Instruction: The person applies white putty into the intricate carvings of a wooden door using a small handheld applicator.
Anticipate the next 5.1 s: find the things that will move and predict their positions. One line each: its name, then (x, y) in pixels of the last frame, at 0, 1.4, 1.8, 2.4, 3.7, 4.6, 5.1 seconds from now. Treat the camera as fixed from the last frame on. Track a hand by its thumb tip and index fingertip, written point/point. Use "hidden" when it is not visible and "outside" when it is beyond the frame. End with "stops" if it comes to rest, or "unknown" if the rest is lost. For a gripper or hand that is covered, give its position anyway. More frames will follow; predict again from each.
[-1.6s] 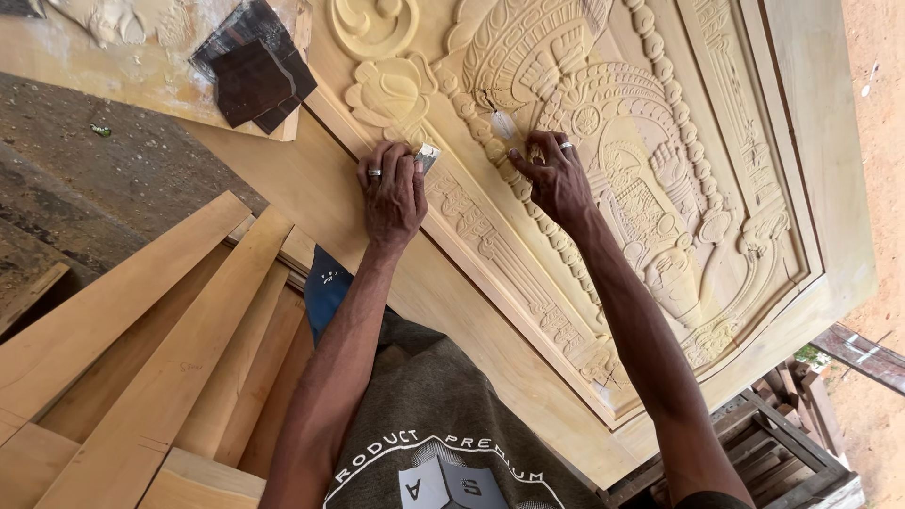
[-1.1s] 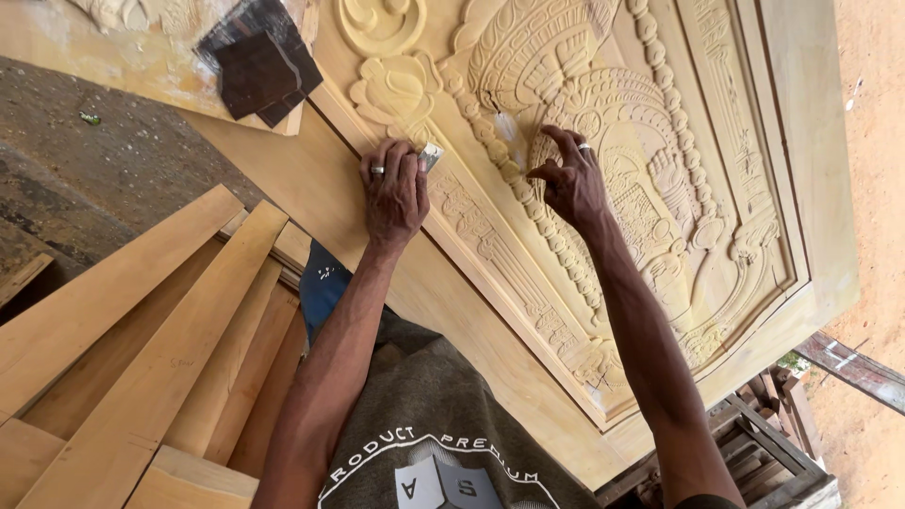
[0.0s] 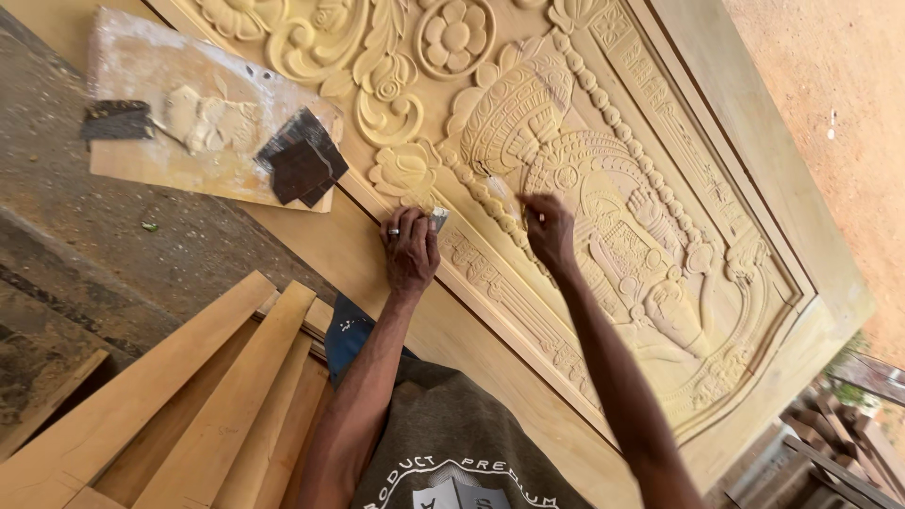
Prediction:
small metal putty blade: (438, 218) (388, 96) (296, 30) (341, 13) outside outside (93, 40)
left hand: (433, 222)/(428, 221) (379, 97)/(379, 101) (284, 21)/(290, 28) (330, 5)/(336, 18) outside outside/(91, 19) (83, 123)/(105, 151)
right hand: (529, 209)/(515, 195) (472, 148)/(480, 133) (456, 126)/(453, 125) (440, 120)/(450, 130) (448, 139)/(463, 120) (119, 14)/(124, 18) (96, 65)/(78, 37)

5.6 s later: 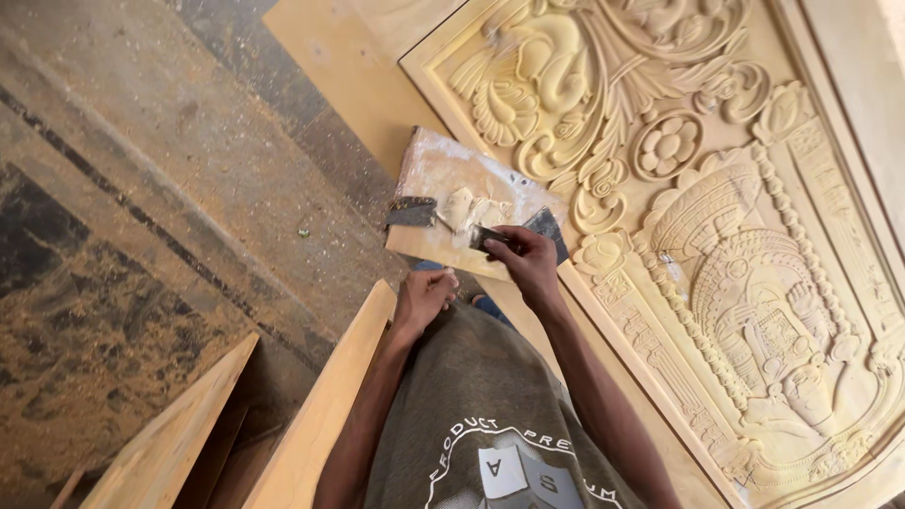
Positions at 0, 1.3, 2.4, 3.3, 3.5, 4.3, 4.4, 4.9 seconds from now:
small metal putty blade: (486, 238) (742, 268) (719, 201) (716, 199) (714, 198) (712, 201) (713, 200) (705, 210)
left hand: (457, 272)/(461, 272) (740, 273)/(716, 290) (719, 205)/(704, 214) (717, 201)/(703, 209) (714, 203)/(701, 207) (712, 205)/(698, 210) (714, 204)/(700, 207) (707, 214)/(691, 217)
right hand: (493, 246)/(489, 234) (701, 285)/(712, 271) (704, 259)/(723, 253) (703, 256)/(713, 244) (696, 250)/(705, 238) (702, 256)/(718, 238) (702, 254)/(720, 234) (726, 271)/(745, 252)

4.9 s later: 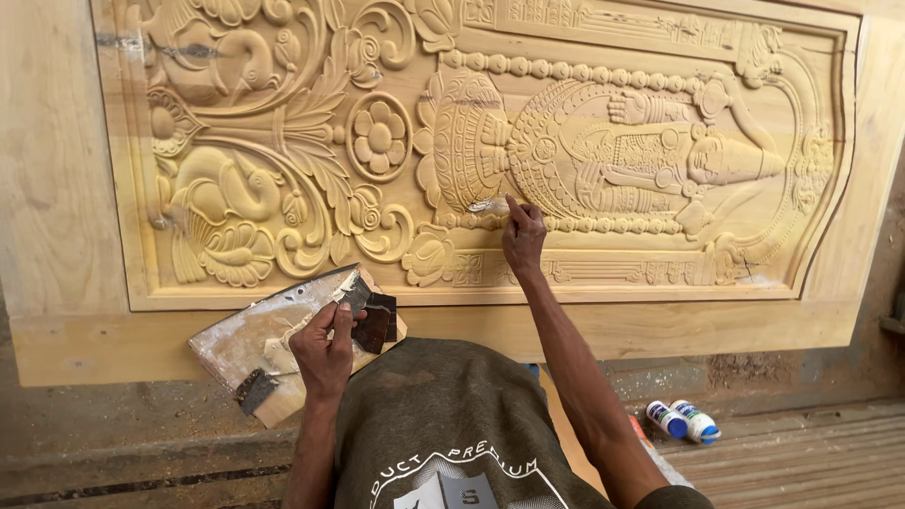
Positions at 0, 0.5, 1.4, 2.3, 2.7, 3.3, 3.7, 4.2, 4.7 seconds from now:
small metal putty blade: (352, 293) (390, 387) (410, 443) (415, 432) (415, 426) (419, 414) (417, 429) (415, 428) (533, 276)
left hand: (346, 304)/(354, 300) (389, 401)/(392, 386) (411, 457)/(415, 441) (416, 447)/(418, 430) (416, 441)/(417, 424) (421, 430)/(422, 414) (418, 441)/(419, 427) (417, 439)/(416, 425) (531, 291)/(544, 292)
right hand: (511, 217)/(505, 194) (509, 226)/(486, 216) (506, 218)/(491, 210) (518, 218)/(497, 209) (501, 204)/(496, 192) (512, 203)/(501, 195) (528, 209)/(507, 198) (529, 207)/(520, 190) (557, 279)/(543, 265)

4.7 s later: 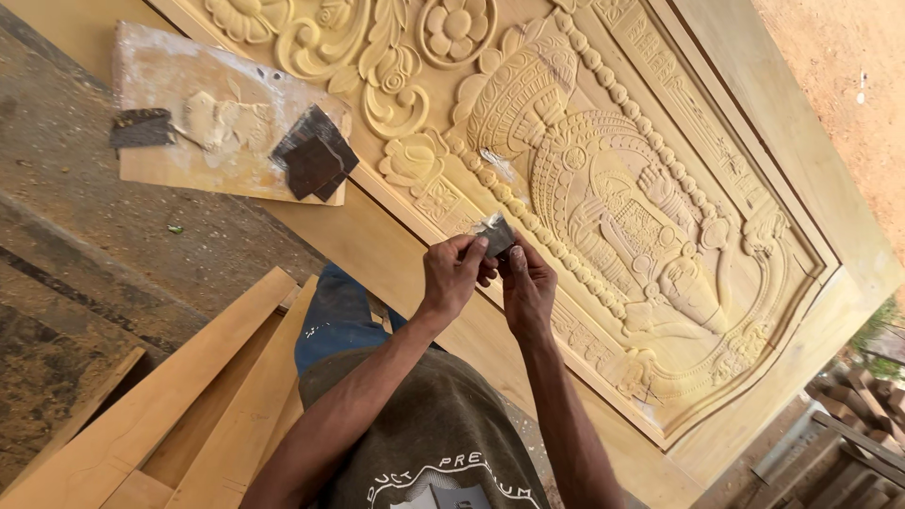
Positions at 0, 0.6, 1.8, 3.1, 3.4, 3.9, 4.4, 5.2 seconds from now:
small metal putty blade: (493, 235) (524, 177) (552, 191) (555, 202) (562, 211) (552, 194) (561, 209) (556, 203)
left hand: (484, 243)/(492, 257) (485, 246)/(468, 214) (489, 250)/(474, 217) (503, 260)/(488, 227) stops
right hand: (513, 254)/(506, 236) (545, 190)/(536, 178) (573, 201)/(551, 198) (573, 220)/(550, 204) (574, 225)/(554, 214) (568, 209)/(549, 196) (569, 219)/(555, 209) (563, 207)/(559, 196)

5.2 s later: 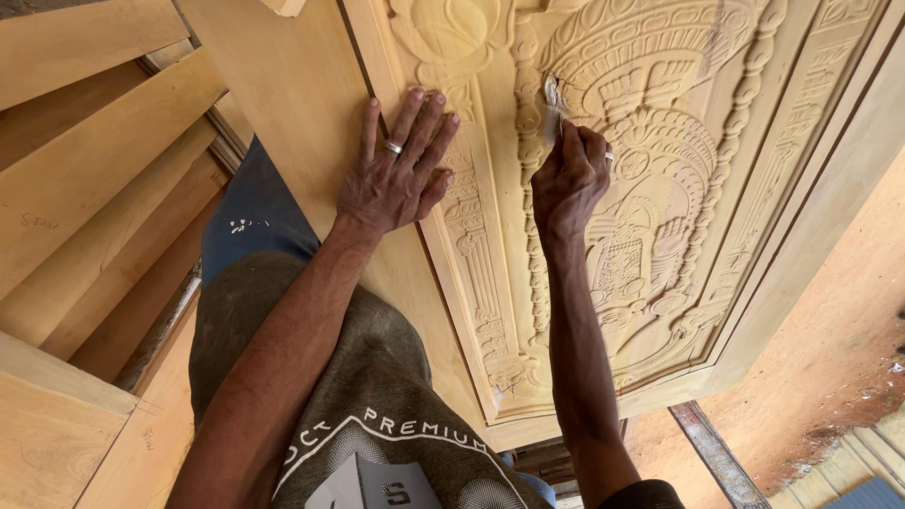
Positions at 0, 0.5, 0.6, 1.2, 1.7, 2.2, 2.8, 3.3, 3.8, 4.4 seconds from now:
small metal putty blade: (556, 124) (556, 104) (554, 99) (553, 93) (545, 148) (548, 137) (492, 155) (576, 134) (579, 74) (585, 81)
left hand: (451, 169)/(453, 112) (448, 164)/(451, 106) (448, 163)/(450, 105) (447, 160)/(449, 101) (443, 143)/(444, 80) (440, 133)/(440, 71) (480, 170)/(476, 174) (465, 108)/(431, 42) (491, 114)/(465, 46) (498, 122)/(476, 54)
right hand: (561, 134)/(564, 116) (572, 135)/(563, 113) (569, 133)/(558, 110) (567, 127)/(553, 104) (549, 158)/(547, 141) (557, 149)/(563, 128) (499, 172)/(502, 154) (589, 145)/(590, 124) (589, 92)/(580, 82) (604, 95)/(580, 87)

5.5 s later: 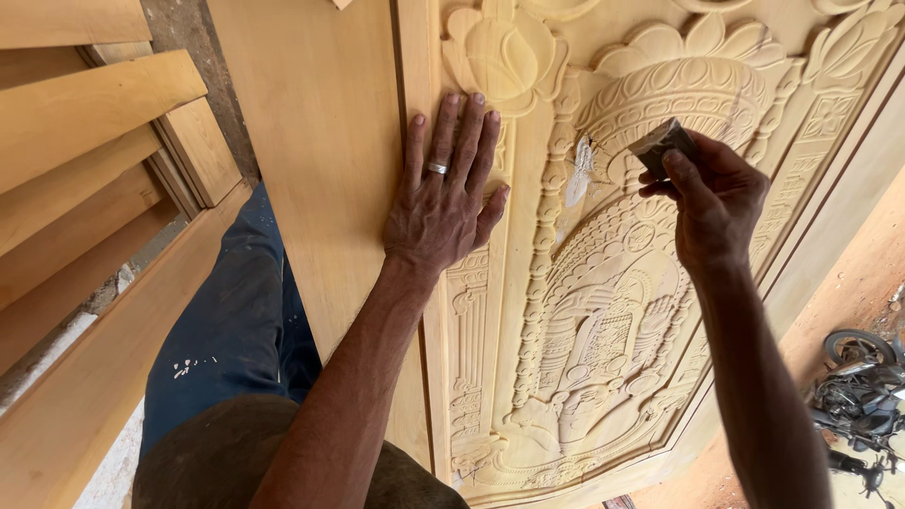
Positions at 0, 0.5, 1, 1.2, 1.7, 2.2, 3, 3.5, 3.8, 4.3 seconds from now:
small metal putty blade: (662, 147) (622, 162) (584, 170) (585, 167) (633, 179) (597, 178) (582, 215) (573, 237) (577, 225) hidden
left hand: (506, 187)/(490, 113) (501, 189)/(478, 118) (503, 197)/(488, 127) (501, 204)/(485, 133) (499, 207)/(482, 135) (497, 206)/(481, 134) (493, 193)/(476, 122) (495, 195)/(476, 123) (492, 199)/(476, 128) (485, 200)/(467, 130)
right hand: (670, 160)/(670, 135) (623, 179)/(626, 162) (599, 185)/(588, 181) (603, 182)/(591, 178) (625, 191)/(625, 184) (619, 195)/(611, 181) (591, 222)/(578, 161) (589, 233)/(592, 166) (573, 225)/(580, 162) (591, 206)/(598, 155)

